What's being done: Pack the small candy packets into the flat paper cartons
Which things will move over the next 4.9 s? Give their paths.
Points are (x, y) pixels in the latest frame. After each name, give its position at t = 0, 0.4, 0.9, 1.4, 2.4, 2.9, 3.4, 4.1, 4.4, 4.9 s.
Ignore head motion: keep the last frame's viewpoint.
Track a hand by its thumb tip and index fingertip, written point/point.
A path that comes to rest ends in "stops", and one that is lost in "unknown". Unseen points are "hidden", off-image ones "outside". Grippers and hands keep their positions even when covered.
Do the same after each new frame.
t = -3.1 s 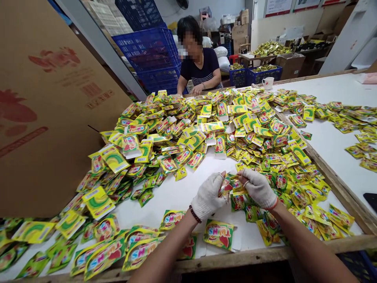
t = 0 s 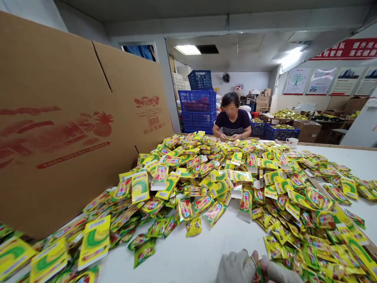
yellow-green paper carton: hidden hidden hidden hidden hidden hidden (268, 211) (274, 253) (276, 266) (283, 278)
bunch of small candy packets: hidden hidden hidden (281, 277) (287, 259) (280, 254) (296, 248) (296, 253) (287, 266) (288, 273)

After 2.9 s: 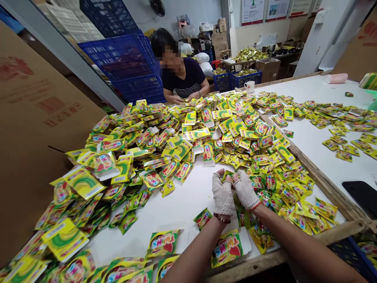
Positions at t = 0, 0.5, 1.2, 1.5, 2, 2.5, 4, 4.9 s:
yellow-green paper carton: hidden (216, 154) (225, 179) (227, 185) (230, 190) (225, 194) (230, 245) (230, 245)
bunch of small candy packets: (231, 178) (241, 170) (240, 173) (235, 182) (235, 186) hidden hidden hidden
left hand: (229, 176)/(224, 171) (224, 162)/(227, 158) (230, 182)/(223, 174) (229, 187)/(224, 180) (229, 191)/(224, 184) (229, 195)/(223, 187) (234, 165)/(237, 161) (224, 183)/(224, 187)
right hand: (233, 175)/(233, 176) (238, 166)/(240, 162) (239, 166)/(240, 164) (234, 176)/(235, 178) (234, 186)/(231, 185) (232, 199)/(224, 202) (235, 190)/(225, 186) (230, 186)/(230, 183)

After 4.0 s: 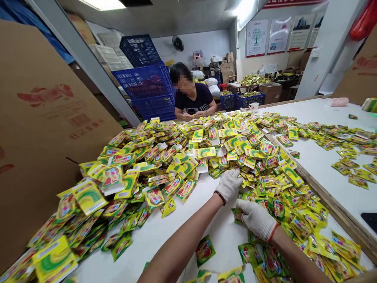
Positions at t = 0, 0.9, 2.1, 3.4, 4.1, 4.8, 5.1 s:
yellow-green paper carton: hidden hidden (214, 198) (225, 218) (228, 213) (219, 226) (214, 232)
bunch of small candy packets: (238, 213) (235, 211) (241, 201) (235, 214) (235, 210) hidden hidden
left hand: (239, 185)/(242, 181) (229, 204)/(228, 209) (214, 207)/(217, 190) (225, 223)/(226, 206) (228, 221)/(227, 199) (211, 230)/(217, 219) (212, 235)/(214, 214)
right hand: (240, 214)/(229, 208) (235, 208)/(235, 205) (240, 197)/(241, 196) (235, 212)/(233, 210) (236, 210)/(232, 211) (225, 246)/(211, 204) (223, 233)/(214, 201)

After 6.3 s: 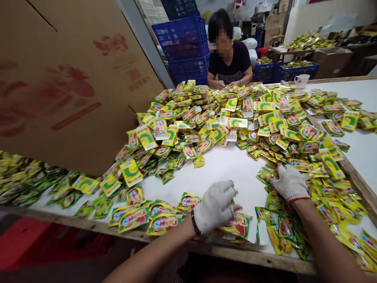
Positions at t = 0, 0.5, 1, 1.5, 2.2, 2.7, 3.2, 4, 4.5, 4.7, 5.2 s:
yellow-green paper carton: hidden hidden hidden hidden hidden (212, 137) (245, 159) (241, 178) (246, 179) (248, 179) (250, 173)
bunch of small candy packets: (271, 176) (258, 174) (257, 176) (257, 182) (256, 180) (251, 177) (260, 175) (257, 177) (259, 179) (260, 180) (265, 176)
left hand: (237, 204)/(235, 193) (254, 171)/(251, 169) (254, 168)/(252, 175) (255, 172)/(249, 181) (244, 165)/(241, 166) (221, 143)/(214, 137) (244, 162)/(235, 153) (240, 183)/(240, 172) (243, 184)/(246, 174) (243, 183)/(247, 172) (243, 179)/(249, 168)
right hand: (269, 177)/(278, 173) (264, 173)/(262, 170) (261, 172)/(264, 174) (261, 178)/(259, 180) (256, 176)/(258, 174) (251, 181)/(250, 175) (256, 174)/(255, 166) (259, 175)/(257, 172) (258, 178)/(261, 182) (259, 178)/(263, 183) (263, 175)/(262, 170)

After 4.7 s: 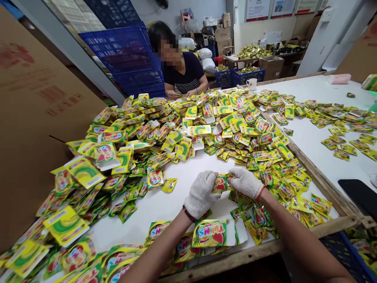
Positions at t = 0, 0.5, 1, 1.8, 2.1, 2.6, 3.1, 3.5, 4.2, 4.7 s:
yellow-green paper carton: (220, 183) (220, 177) (218, 182) (218, 180) (218, 180) (243, 201) (259, 222) (260, 224) (262, 226) hidden
left hand: (216, 189)/(217, 177) (214, 185)/(218, 172) (212, 188)/(217, 174) (215, 187)/(218, 173) (216, 186)/(218, 171) (244, 196)/(240, 186) (254, 216)/(256, 215) (255, 214)/(257, 216) (250, 227)/(259, 224) (205, 240)/(216, 219)
right hand: (229, 179)/(233, 183) (229, 176)/(230, 171) (228, 180)/(230, 180) (229, 178)/(231, 180) (225, 187)/(220, 187) (250, 189)/(250, 183) (264, 210)/(263, 210) (261, 210)/(256, 212) (265, 223)/(255, 223) unknown

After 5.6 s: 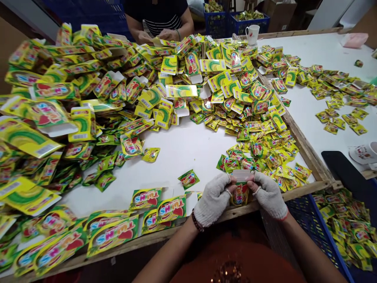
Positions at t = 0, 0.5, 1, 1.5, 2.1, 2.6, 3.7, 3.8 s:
yellow-green paper carton: hidden hidden hidden (215, 201) (235, 192) (236, 191) (276, 188) hidden
left hand: (234, 187)/(236, 184) (236, 182)/(236, 184) (227, 193)/(234, 186) (211, 199)/(213, 192) (228, 190)/(231, 179) (229, 184)/(228, 172) (217, 191)/(220, 185) (209, 199)/(212, 191)
right hand: (246, 182)/(246, 182) (242, 179)/(239, 182) (241, 192)/(233, 187) (320, 172)/(292, 175) (242, 184)/(240, 179) (240, 180)/(236, 173) (260, 175)/(255, 176) unknown

